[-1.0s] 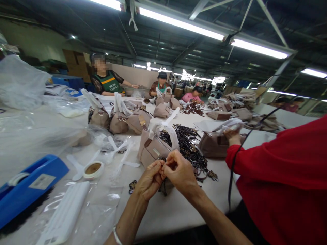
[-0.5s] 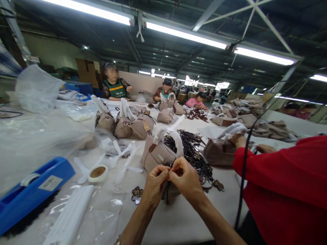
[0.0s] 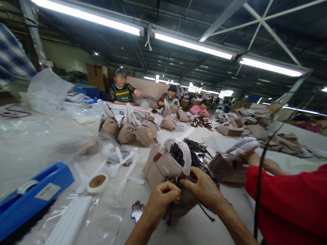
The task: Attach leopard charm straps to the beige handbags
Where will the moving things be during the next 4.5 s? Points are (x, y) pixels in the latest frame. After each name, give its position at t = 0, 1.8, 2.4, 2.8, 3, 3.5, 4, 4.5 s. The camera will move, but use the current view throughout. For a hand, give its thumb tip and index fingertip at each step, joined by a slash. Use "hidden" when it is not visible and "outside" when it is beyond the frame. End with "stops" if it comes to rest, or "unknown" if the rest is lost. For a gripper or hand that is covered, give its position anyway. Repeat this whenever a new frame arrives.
beige handbag with wrapped handles: (166, 176) (161, 129) stops
leopard charm with braided strap: (171, 201) (156, 133) stops
leopard charm with braided strap: hidden hidden (185, 182) (190, 189) (195, 188) (192, 199) (177, 202) (177, 201)
left hand: (179, 191)/(179, 192) (150, 166)/(152, 170) (153, 168)/(154, 168) (166, 185)/(168, 186) (177, 193)/(180, 194) (191, 188)/(192, 191) (178, 185)/(178, 188) (179, 191)/(180, 192)
right hand: (185, 180)/(187, 175) (172, 125)/(172, 127) (191, 190)/(188, 181) (196, 182)/(193, 183) (201, 176)/(198, 175) (194, 178)/(191, 171) (191, 202)/(187, 200) (206, 198)/(199, 193)

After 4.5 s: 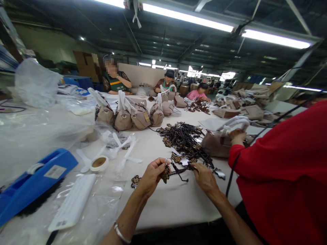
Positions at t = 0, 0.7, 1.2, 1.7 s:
leopard charm with braided strap: (169, 172) (169, 176) (172, 177) (186, 164)
left hand: (167, 163)/(169, 164) (170, 166)/(171, 164) (169, 169)/(169, 174) (165, 171)/(165, 174)
right hand: (195, 169)/(190, 166) (174, 169)/(178, 176) (177, 167)/(177, 174) (191, 155)/(192, 162)

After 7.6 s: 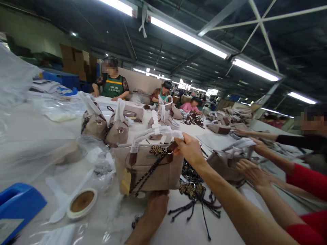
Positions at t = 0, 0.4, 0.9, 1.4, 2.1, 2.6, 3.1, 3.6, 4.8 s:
beige handbag with wrapped handles: (149, 168) (160, 169) (160, 174) (162, 176) (167, 174) (169, 177) (167, 180) (171, 186) (164, 171)
leopard charm with braided strap: (159, 153) (169, 169) (167, 176) (169, 174) (177, 175) (170, 173) (167, 181) (169, 178) (164, 166)
flower-shaped leopard mirror charm: (136, 221) (139, 226) (142, 231) (145, 235) hidden hidden hidden (145, 234) (145, 234)
right hand: (175, 138)/(175, 141) (179, 158)/(181, 157) (184, 176)/(181, 171) (186, 173)/(184, 171) (199, 184)/(192, 185) (216, 214)/(211, 206) (198, 199)/(196, 177) (189, 203)/(191, 188) unknown

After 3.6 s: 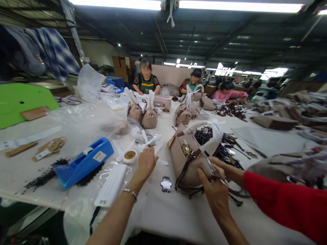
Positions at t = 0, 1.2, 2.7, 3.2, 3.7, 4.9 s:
beige handbag with wrapped handles: (190, 162) (185, 150) (185, 150) (185, 150) (185, 150) (179, 148)
leopard charm with braided strap: (188, 154) (184, 144) (184, 144) (184, 144) (184, 144) (183, 149)
thin white plastic fastener: hidden hidden (174, 191) (195, 167) (191, 152) (191, 155)
left hand: (155, 157)/(155, 152) (143, 166)/(147, 157) (181, 180)/(179, 186) (189, 160)/(187, 162) (188, 150)/(189, 152) (189, 155)/(189, 160)

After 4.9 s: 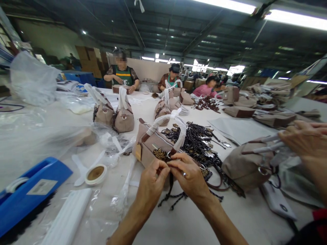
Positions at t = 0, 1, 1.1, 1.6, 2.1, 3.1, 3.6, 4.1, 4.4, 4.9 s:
leopard charm with braided strap: (161, 156) (164, 169) (163, 170) (164, 168) (165, 169) (165, 173) (162, 169) (164, 172) (168, 176) (170, 175)
left hand: (166, 166)/(166, 171) (165, 159)/(167, 161) (165, 161)/(166, 162) (164, 162)/(166, 163) (166, 161)/(165, 165) (162, 161)/(163, 166) (151, 151)/(152, 156) (156, 162)/(159, 160) (161, 163)/(167, 165) (164, 165)/(170, 153)
right hand: (172, 167)/(168, 165) (174, 162)/(171, 165) (174, 164)/(171, 167) (174, 162)/(171, 168) (172, 163)/(169, 168) (171, 165)/(167, 167) (164, 166)/(165, 161) (168, 162)/(168, 167) (171, 165)/(170, 166) (174, 165)/(170, 165)

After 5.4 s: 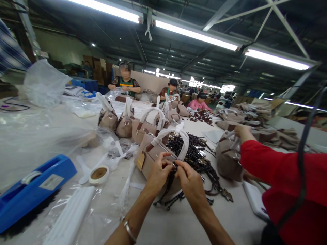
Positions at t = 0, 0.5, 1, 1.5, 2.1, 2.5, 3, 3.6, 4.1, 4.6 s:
beige handbag with wrapped handles: (157, 161) (159, 162) (160, 163) (160, 165) (161, 164) (165, 169) (166, 168) (164, 166) stops
leopard charm with braided strap: (171, 176) (173, 178) (174, 176) (173, 175) (179, 179) (178, 189) (174, 191) stops
thin white plastic fastener: hidden hidden hidden hidden hidden (186, 170) (181, 173) (178, 169) stops
left hand: (173, 165)/(171, 156) (173, 166)/(175, 167) (170, 156)/(172, 160) (169, 156)/(171, 159) (183, 169)/(184, 170) (182, 171)/(183, 173) (179, 170)/(176, 170) stops
right hand: (179, 167)/(175, 163) (179, 166)/(176, 168) (184, 161)/(176, 158) (181, 158)/(177, 161) (185, 161)/(186, 164) (194, 158)/(193, 160) (193, 166)/(191, 164) (180, 171)/(181, 170) (180, 170)/(183, 173) (180, 170)/(183, 173)

